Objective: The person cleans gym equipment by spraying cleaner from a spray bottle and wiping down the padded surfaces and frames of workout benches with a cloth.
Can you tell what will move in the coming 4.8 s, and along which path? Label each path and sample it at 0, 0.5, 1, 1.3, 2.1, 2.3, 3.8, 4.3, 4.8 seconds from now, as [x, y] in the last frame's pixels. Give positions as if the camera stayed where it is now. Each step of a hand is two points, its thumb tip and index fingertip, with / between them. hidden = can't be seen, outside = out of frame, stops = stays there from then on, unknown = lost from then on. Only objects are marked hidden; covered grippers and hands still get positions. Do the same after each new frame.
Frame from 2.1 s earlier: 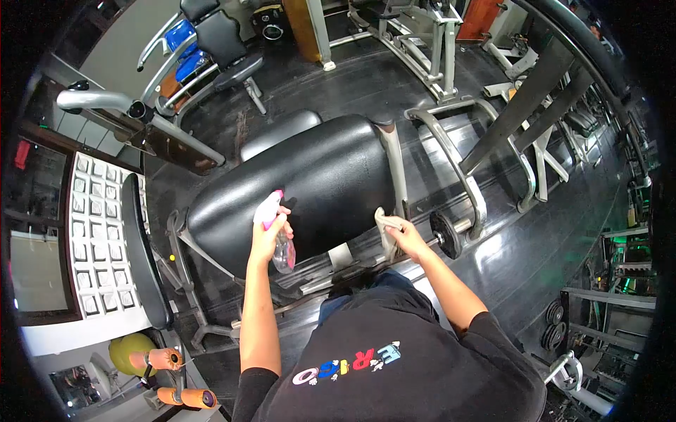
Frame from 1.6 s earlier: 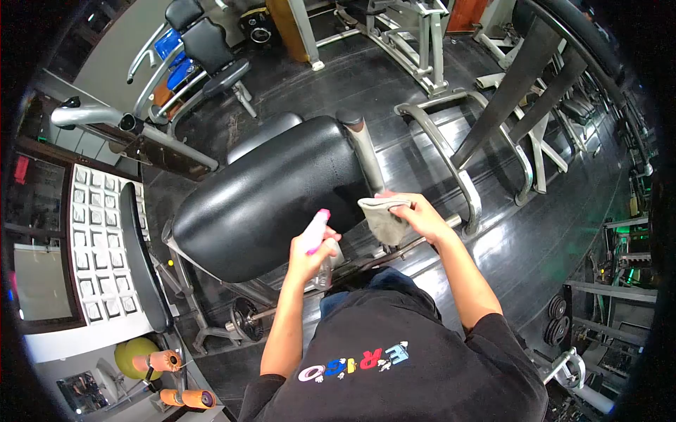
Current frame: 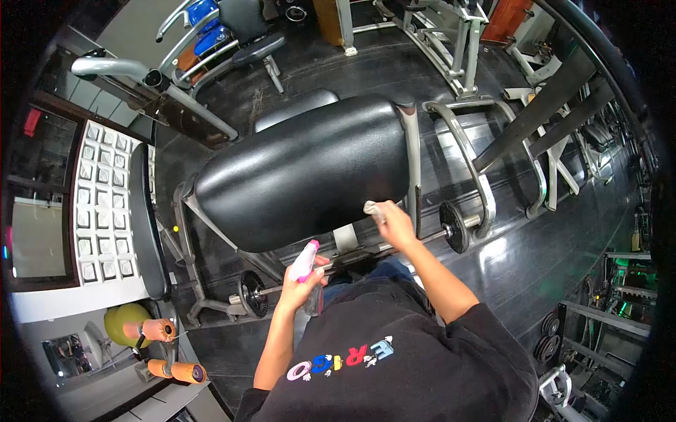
clear spray bottle with pink and white nozzle: [308, 274] [296, 273] [305, 259] [308, 234] [307, 263] [296, 271] [293, 276] [279, 280] [263, 295]
beige cleaning cloth: [374, 211] [365, 126] [392, 241] [389, 253] [431, 159] [386, 98] [386, 281] [395, 229] [371, 216]
left hand: [322, 270]/[323, 262] [311, 271]/[312, 253] [320, 254]/[320, 248] [320, 218]/[319, 214] [319, 251]/[316, 247] [309, 263]/[305, 259] [307, 277]/[301, 274] [293, 274]/[290, 266] [275, 290]/[268, 275]
right hand: [377, 216]/[374, 205] [344, 137]/[349, 127] [400, 228]/[402, 223] [391, 247]/[393, 242] [434, 141]/[436, 135] [384, 100]/[390, 97] [385, 270]/[390, 264] [401, 220]/[407, 213] [374, 224]/[370, 213]

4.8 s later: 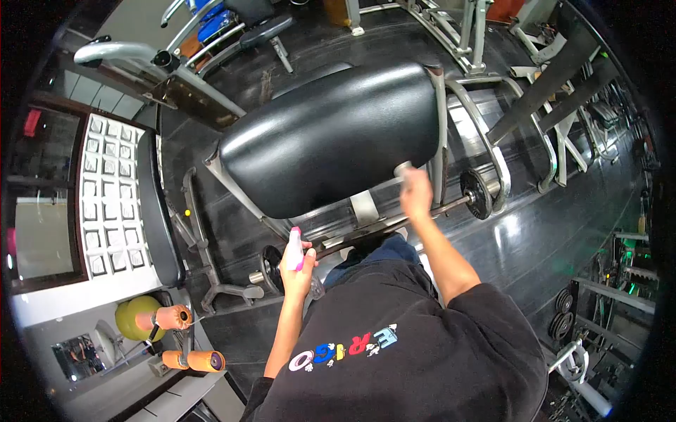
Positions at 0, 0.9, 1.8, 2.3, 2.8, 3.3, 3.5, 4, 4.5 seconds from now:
clear spray bottle with pink and white nozzle: [298, 258] [287, 248] [334, 224] [356, 212] [329, 228] [337, 231] [319, 238] [305, 254] [285, 260]
beige cleaning cloth: [404, 174] [429, 101] [429, 223] [444, 206] [427, 186] [431, 196] [425, 201] [400, 199] [342, 155]
left hand: [312, 251]/[303, 237] [302, 243]/[299, 238] [349, 220]/[344, 214] [374, 205]/[364, 198] [339, 213]/[330, 212] [349, 221]/[342, 222] [331, 228]/[325, 230] [316, 247]/[310, 248] [297, 257]/[291, 254]
right hand: [407, 182]/[403, 170] [424, 105]/[431, 98] [429, 210]/[431, 204] [441, 197]/[442, 191] [423, 181]/[423, 174] [429, 192]/[429, 187] [424, 198]/[425, 192] [402, 186]/[404, 178] [335, 164]/[330, 152]

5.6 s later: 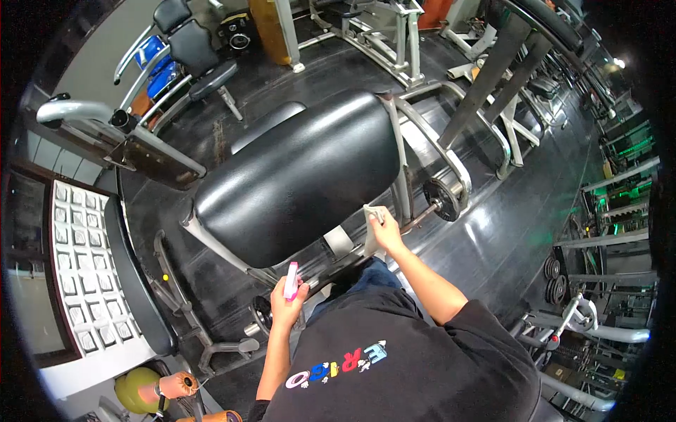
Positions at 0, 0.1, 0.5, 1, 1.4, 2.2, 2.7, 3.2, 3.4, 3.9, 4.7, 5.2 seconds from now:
clear spray bottle with pink and white nozzle: [292, 286] [294, 283] [319, 257] [338, 249] [336, 272] [276, 308] [266, 302] [256, 290] [244, 278] [236, 279] [257, 326] [272, 300]
beige cleaning cloth: [372, 226] [374, 230] [397, 196] [363, 143] [336, 133] [396, 125] [294, 227] [319, 140] [318, 138] [321, 139] [302, 240] [353, 259]
left hand: [306, 285]/[299, 282] [309, 282]/[303, 279] [334, 253]/[326, 250] [349, 238]/[341, 239] [347, 259]/[340, 261] [287, 302]/[282, 299] [277, 299]/[273, 295] [267, 287]/[263, 284] [256, 274]/[251, 274] [247, 273]/[242, 270] [267, 319]/[262, 316] [284, 297]/[279, 291]
right hand: [372, 216]/[373, 211] [373, 219]/[374, 213] [398, 184]/[398, 179] [351, 156]/[341, 145] [327, 137]/[319, 122] [392, 128]/[394, 119] [297, 235]/[292, 225] [308, 141]/[315, 129] [312, 140]/[319, 128] [312, 143]/[319, 128] [298, 268]/[288, 260] [351, 263]/[351, 257]

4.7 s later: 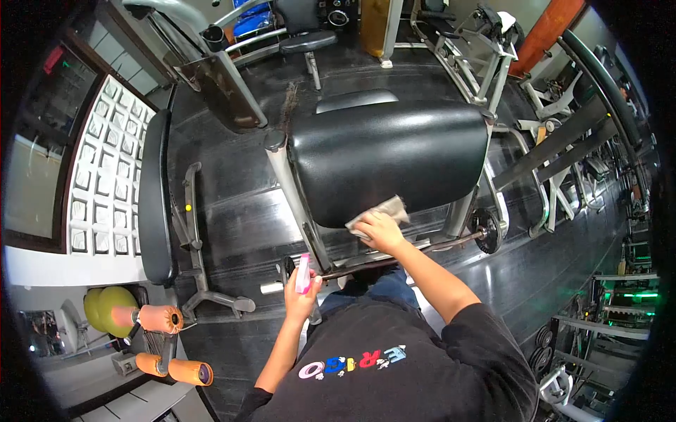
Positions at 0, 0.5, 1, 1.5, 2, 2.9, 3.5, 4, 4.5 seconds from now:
clear spray bottle with pink and white nozzle: [304, 282] [334, 260] [361, 254] [388, 254] [405, 258] [310, 220] [326, 264] [307, 267] [298, 273]
beige cleaning cloth: [378, 214] [411, 250] [445, 230] [477, 139] [461, 144] [473, 181] [464, 177] [399, 97] [352, 209]
left hand: [319, 278]/[312, 274] [349, 261]/[343, 254] [377, 258]/[370, 250] [405, 251]/[394, 245] [419, 253]/[409, 251] [325, 207]/[320, 210] [338, 259]/[330, 260] [320, 265]/[314, 262] [311, 271]/[306, 267]
right hand: [363, 239]/[357, 227] [409, 253]/[409, 248] [453, 226]/[452, 222] [461, 159]/[466, 139] [450, 175]/[451, 137] [504, 173]/[482, 164] [477, 171]/[475, 166] [385, 112]/[396, 121] [354, 230]/[334, 219]

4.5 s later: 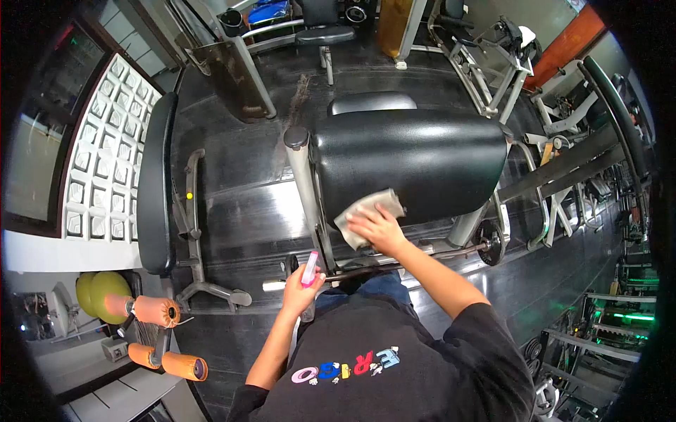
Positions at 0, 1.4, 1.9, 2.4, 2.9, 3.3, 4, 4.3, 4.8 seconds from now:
clear spray bottle with pink and white nozzle: [309, 277] [309, 287] [304, 298] [325, 284] [318, 283] [300, 302] [307, 301] [313, 311] [335, 314]
beige cleaning cloth: [369, 215] [379, 119] [341, 258] [412, 269] [467, 216] [336, 236] [376, 205] [382, 259] [399, 180]
left hand: [324, 276]/[318, 271] [324, 287]/[317, 280] [318, 298]/[312, 293] [340, 285]/[332, 280] [333, 282]/[327, 278] [314, 300]/[309, 296] [319, 301]/[313, 297] [328, 308]/[322, 304] [350, 310]/[345, 306]
right hand: [368, 236]/[350, 225] [384, 123]/[383, 108] [346, 257]/[345, 253] [419, 271]/[419, 261] [465, 220]/[469, 216] [338, 256]/[322, 247] [369, 224]/[357, 209] [392, 258]/[390, 244] [393, 193]/[401, 179]

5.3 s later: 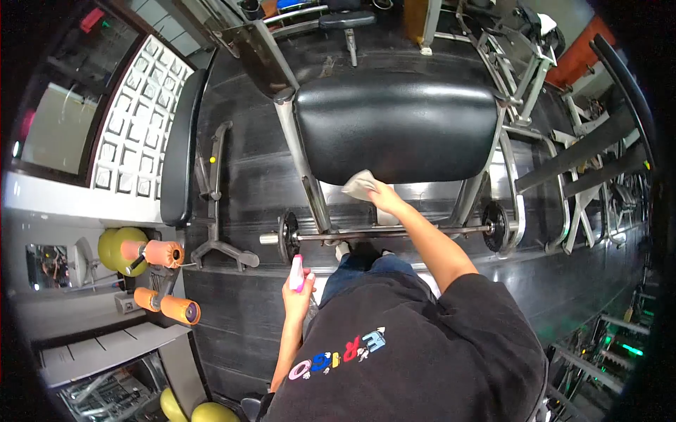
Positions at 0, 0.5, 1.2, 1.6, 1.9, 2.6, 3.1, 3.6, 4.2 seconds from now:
clear spray bottle with pink and white nozzle: [297, 279] [350, 256] [315, 259] [244, 253] [231, 241] [236, 245] [236, 257] [235, 245] [195, 217]
beige cleaning cloth: [360, 186] [449, 200] [344, 204] [361, 111] [308, 203] [308, 169] [404, 123] [317, 166] [287, 109]
left hand: [313, 275]/[309, 271] [365, 255]/[360, 249] [332, 257]/[327, 251] [256, 251]/[255, 247] [242, 243]/[242, 238] [248, 242]/[248, 236] [248, 251]/[247, 246] [248, 244]/[246, 230] [202, 217]/[204, 213]
right hand: [366, 193]/[361, 181] [459, 190]/[453, 187] [352, 200]/[348, 195] [348, 124]/[358, 107] [312, 211]/[313, 196] [308, 183]/[317, 172] [391, 124]/[404, 119] [305, 185]/[301, 178] [285, 129]/[278, 109]

